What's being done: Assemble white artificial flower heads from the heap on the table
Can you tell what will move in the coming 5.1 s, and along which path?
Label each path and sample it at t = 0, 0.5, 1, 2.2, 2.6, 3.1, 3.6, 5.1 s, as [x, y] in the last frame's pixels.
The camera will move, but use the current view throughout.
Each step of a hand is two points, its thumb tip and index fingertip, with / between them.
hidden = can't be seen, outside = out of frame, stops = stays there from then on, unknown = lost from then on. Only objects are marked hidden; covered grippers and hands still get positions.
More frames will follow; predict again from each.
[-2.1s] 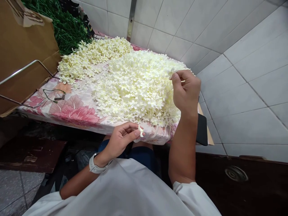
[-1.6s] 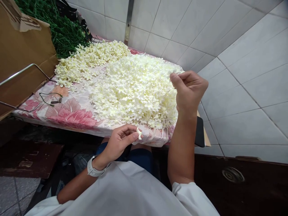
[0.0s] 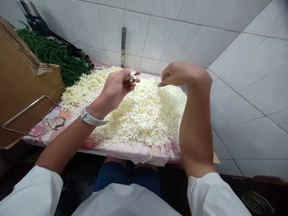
white flower petal stack: [132, 76] [154, 40] [156, 41] [159, 41] [155, 43] [153, 41] [165, 32] [161, 36]
white artificial flower: hidden hidden hidden hidden hidden [141, 33] [149, 33] [142, 52]
left hand: [132, 66]/[137, 75] [156, 37]/[156, 42] [155, 37]/[152, 44] [150, 32]/[148, 47] [157, 37]/[150, 49] [141, 26]/[139, 40] [151, 41]/[145, 47] [145, 57]/[148, 44]
right hand: [155, 89]/[167, 83] [149, 48]/[158, 51] [156, 40]/[160, 49] [158, 31]/[165, 37] [155, 33]/[159, 36] [148, 43]/[154, 37] [168, 29]/[171, 31] [165, 24]/[165, 31]

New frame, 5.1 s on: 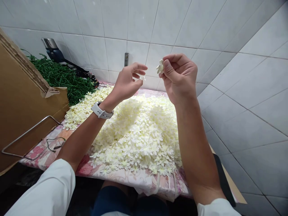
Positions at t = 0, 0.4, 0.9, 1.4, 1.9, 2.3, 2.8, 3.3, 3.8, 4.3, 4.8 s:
white flower petal stack: [160, 67] [158, 67] [151, 67] [145, 67] [140, 67] [155, 71] [153, 75] [145, 69] [153, 70] [147, 75] [158, 68]
left hand: [146, 82]/[149, 71] [148, 81]/[153, 83] [152, 67]/[143, 67] [140, 60]/[139, 67] [141, 61]/[140, 66] [156, 66]/[152, 76] [155, 73]/[147, 76] [144, 64]/[141, 74] [155, 63]/[147, 73] [152, 68]/[144, 78] [149, 62]/[144, 75]
right hand: [163, 59]/[164, 62] [154, 68]/[161, 67] [150, 74]/[143, 70] [147, 76]/[136, 70] [147, 75]/[144, 66] [155, 70]/[159, 68] [153, 74]/[156, 68] [150, 77]/[156, 68] [151, 71]/[153, 76] [150, 77]/[153, 79] [158, 62]/[163, 72]

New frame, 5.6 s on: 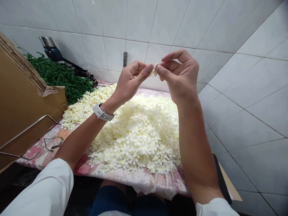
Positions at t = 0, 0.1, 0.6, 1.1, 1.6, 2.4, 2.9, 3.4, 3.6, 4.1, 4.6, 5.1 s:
white flower petal stack: [155, 70] [154, 70] [149, 73] [151, 74] [151, 73] [156, 70] [151, 76] [149, 75] [150, 74] [159, 69] [161, 68] [156, 79]
white artificial flower: hidden hidden hidden hidden hidden hidden hidden hidden hidden [149, 71] [148, 81] hidden
left hand: [154, 65]/[149, 74] [158, 69]/[149, 75] [154, 67]/[146, 78] [158, 66]/[146, 77] [154, 63]/[146, 75] [154, 66]/[150, 77] [157, 68]/[147, 78] [152, 66]/[147, 76] [153, 65]/[148, 76] [151, 66]/[146, 77] [154, 70]/[144, 84] [163, 73]/[151, 81]
right hand: [154, 67]/[165, 63] [152, 70]/[162, 64] [152, 76]/[160, 65] [153, 73]/[164, 66] [153, 70]/[162, 68] [158, 65]/[163, 64] [150, 74]/[156, 68] [151, 76]/[154, 68] [151, 76]/[156, 67] [162, 68]/[171, 61] [163, 66]/[172, 62] [156, 77]/[167, 68]

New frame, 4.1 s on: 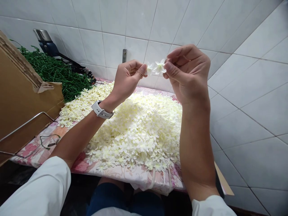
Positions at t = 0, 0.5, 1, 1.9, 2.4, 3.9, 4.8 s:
white flower petal stack: [159, 67] [161, 65] [156, 76] [158, 74] [157, 73] [150, 76] [145, 71]
white artificial flower: [149, 68] [148, 79] hidden hidden hidden hidden hidden
left hand: [151, 63]/[146, 74] [154, 67]/[144, 82] [163, 70]/[150, 79] [151, 57]/[142, 73] [158, 63]/[153, 76] [152, 66]/[144, 82] [145, 55]/[142, 70]
right hand: [162, 65]/[171, 59] [163, 63]/[172, 60] [156, 75]/[167, 66] [160, 70]/[172, 67] [160, 68]/[169, 66] [153, 74]/[161, 72] [148, 73]/[155, 75]

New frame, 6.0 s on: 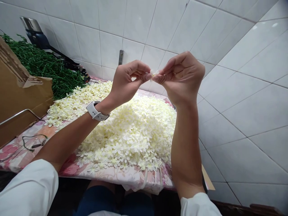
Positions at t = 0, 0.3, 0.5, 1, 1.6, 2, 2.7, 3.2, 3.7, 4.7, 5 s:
white flower petal stack: [153, 76] [149, 76] [143, 67] [147, 73] [149, 77] [150, 79] [155, 73] [145, 74] hidden hidden hidden
left hand: [158, 75]/[150, 76] [153, 69]/[144, 74] [149, 61]/[141, 70] [155, 66]/[146, 74] [156, 72]/[146, 71] [155, 77]/[150, 71] [153, 66]/[150, 74] [152, 67]/[146, 73] [114, 84]/[113, 84] [109, 93]/[111, 90] [109, 90]/[110, 91]
right hand: [149, 78]/[168, 74] [148, 82]/[164, 74] [152, 78]/[163, 72] [149, 74]/[152, 79] [149, 82]/[155, 85] [150, 84]/[158, 87] [160, 67]/[161, 74] [161, 68]/[166, 69] [156, 79]/[158, 81] [156, 81]/[156, 83] [154, 81]/[154, 83]

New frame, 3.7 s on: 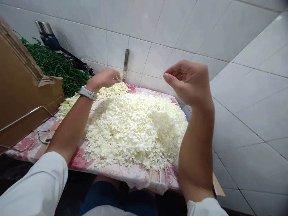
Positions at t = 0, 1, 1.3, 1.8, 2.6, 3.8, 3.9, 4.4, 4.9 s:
cream flower petal stack: hidden hidden hidden [143, 72] [153, 72] [164, 68] [161, 67] [165, 63] [168, 59]
left hand: [120, 83]/[120, 83] [116, 92]/[117, 89] [116, 89]/[116, 90] [145, 73]/[137, 74] [166, 74]/[147, 75] [179, 80]/[166, 69] [179, 81]/[165, 69] [178, 73]/[169, 59] [179, 74]/[169, 69]
right hand: [164, 78]/[166, 79] [164, 80]/[164, 81] [162, 80]/[162, 82] [154, 73]/[159, 84] [156, 77]/[160, 89] [164, 71]/[174, 75] [161, 73]/[171, 79] [177, 59]/[172, 65] [174, 53]/[178, 66]

